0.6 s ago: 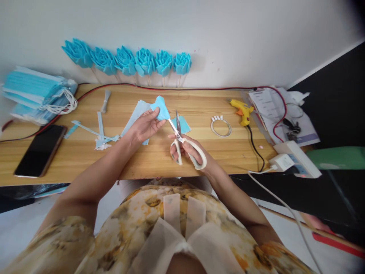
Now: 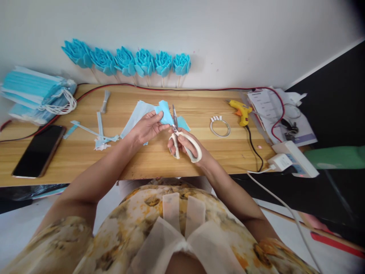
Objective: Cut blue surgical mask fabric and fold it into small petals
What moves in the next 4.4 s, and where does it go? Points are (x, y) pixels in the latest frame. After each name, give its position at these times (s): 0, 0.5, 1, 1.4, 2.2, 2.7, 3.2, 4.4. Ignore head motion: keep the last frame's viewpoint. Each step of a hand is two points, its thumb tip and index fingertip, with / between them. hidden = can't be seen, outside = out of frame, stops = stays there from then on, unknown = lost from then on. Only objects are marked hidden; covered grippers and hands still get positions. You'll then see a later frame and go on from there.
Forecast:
left hand: (167, 111)/(166, 113) (165, 109)/(164, 111) (165, 108)/(164, 112) (166, 108)/(164, 112) (165, 109)/(162, 114) (164, 109)/(162, 115) (165, 109)/(162, 113) (169, 117)/(167, 123)
right hand: (178, 135)/(169, 133) (183, 130)/(171, 131) (181, 128)/(170, 131) (181, 132)/(171, 134) (176, 136)/(167, 137) (177, 137)/(169, 138) (176, 138)/(169, 138) (180, 131)/(171, 135)

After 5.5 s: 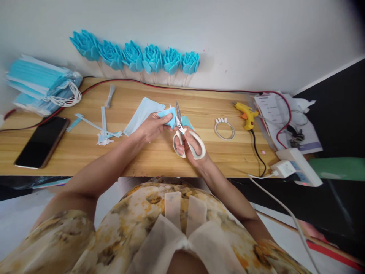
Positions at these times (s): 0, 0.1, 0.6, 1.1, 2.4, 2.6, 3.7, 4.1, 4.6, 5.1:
white-handled scissors: (182, 132) (182, 132) (182, 133) (184, 133) (222, 150) (221, 152) (224, 156) (224, 156) (224, 156) (212, 156)
blue and white mask fabric piece: (169, 116) (169, 115) (170, 117) (171, 119) (168, 114) (169, 115) (142, 106) (160, 117) (167, 117) (165, 120)
small blue mask fabric rectangle: (186, 123) (186, 123) (186, 123) (186, 123) (186, 123) (186, 123) (163, 136) stops
left hand: (175, 115)/(174, 120) (175, 115)/(175, 120) (176, 118)/(175, 122) (176, 119)/(176, 120) (172, 112)/(169, 114) (172, 113)/(169, 115) (144, 104)/(140, 104) (161, 112)/(159, 115) (170, 113)/(167, 117) (169, 117)/(165, 119)
right hand: (185, 129)/(175, 130) (185, 129)/(175, 131) (187, 129)/(174, 131) (188, 129)/(176, 131) (227, 155)/(219, 146) (224, 157)/(217, 147) (170, 146)/(166, 142) (227, 133)/(222, 128) (209, 132)/(203, 128) (208, 158)/(204, 150)

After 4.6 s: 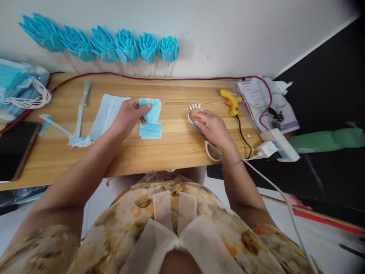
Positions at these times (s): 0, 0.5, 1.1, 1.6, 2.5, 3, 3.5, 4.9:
white-handled scissors: (209, 145) (200, 145) (173, 152) stops
left hand: (154, 105)/(151, 110) (153, 109)/(149, 113) (157, 112)/(151, 115) (154, 103)/(149, 118) (152, 104)/(156, 109) (152, 110)/(152, 102) (156, 114)/(154, 106) (159, 118)/(158, 106)
right hand: (196, 122)/(190, 118) (197, 147)/(193, 140) (164, 119)/(162, 110) (161, 108)/(168, 116) (161, 115)/(153, 117) (163, 112)/(159, 108) (159, 115)/(159, 117) (156, 118)/(156, 106)

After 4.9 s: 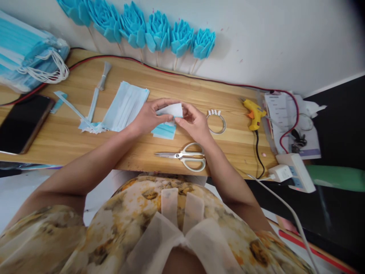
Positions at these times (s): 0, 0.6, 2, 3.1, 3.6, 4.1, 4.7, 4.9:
blue and white mask fabric piece: (171, 111) (177, 105) (172, 106) (175, 107) (177, 109) (180, 111) (177, 118) (175, 118)
left hand: (177, 118)/(177, 105) (179, 110)/(170, 117) (178, 108)/(166, 117) (180, 113)/(171, 121) (176, 111)/(169, 115) (178, 115)/(171, 119) (181, 117)/(172, 121) (179, 115)/(170, 120)
right hand: (173, 118)/(175, 104) (179, 113)/(184, 117) (175, 119)/(170, 112) (179, 112)/(181, 107) (174, 117)/(175, 103) (177, 116)/(177, 105) (180, 112)/(180, 112) (178, 115)/(178, 114)

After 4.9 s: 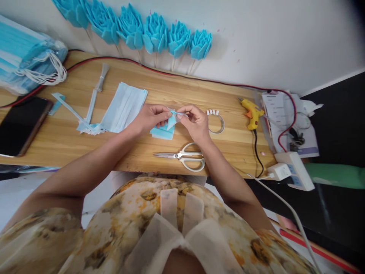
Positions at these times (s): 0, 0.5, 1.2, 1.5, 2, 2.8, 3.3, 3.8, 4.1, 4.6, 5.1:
blue and white mask fabric piece: (173, 118) (172, 120) (172, 117) (173, 117) (180, 111) (177, 115) (177, 114) (176, 113) (174, 113) (171, 110) (172, 110)
right hand: (176, 115)/(176, 114) (178, 119)/(173, 117) (173, 115)/(174, 122) (171, 117)/(173, 123) (179, 108)/(184, 118) (176, 111)/(180, 121) (174, 113)/(178, 119) (176, 113)/(180, 118) (178, 109)/(179, 116) (173, 118)/(173, 118) (174, 117)/(174, 115)

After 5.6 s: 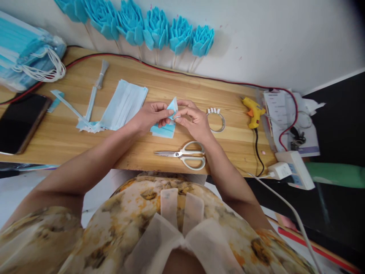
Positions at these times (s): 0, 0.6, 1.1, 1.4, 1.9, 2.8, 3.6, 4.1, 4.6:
blue and white mask fabric piece: (173, 109) (174, 110) (172, 108) (173, 109) (173, 109) (176, 116) (174, 116) (174, 116) (173, 112)
left hand: (178, 111)/(169, 118) (178, 115)/(169, 119) (175, 112)/(168, 116) (176, 113)/(168, 118) (180, 112)/(169, 118) (180, 123)/(169, 124) (182, 120)/(172, 122) (182, 117)/(170, 121) (179, 114)/(170, 117)
right hand: (173, 119)/(173, 119) (173, 116)/(178, 106) (176, 113)/(179, 114) (177, 114)/(179, 115) (177, 113)/(180, 116) (174, 114)/(176, 113) (178, 114)/(171, 116) (178, 113)/(171, 114) (180, 109)/(179, 115)

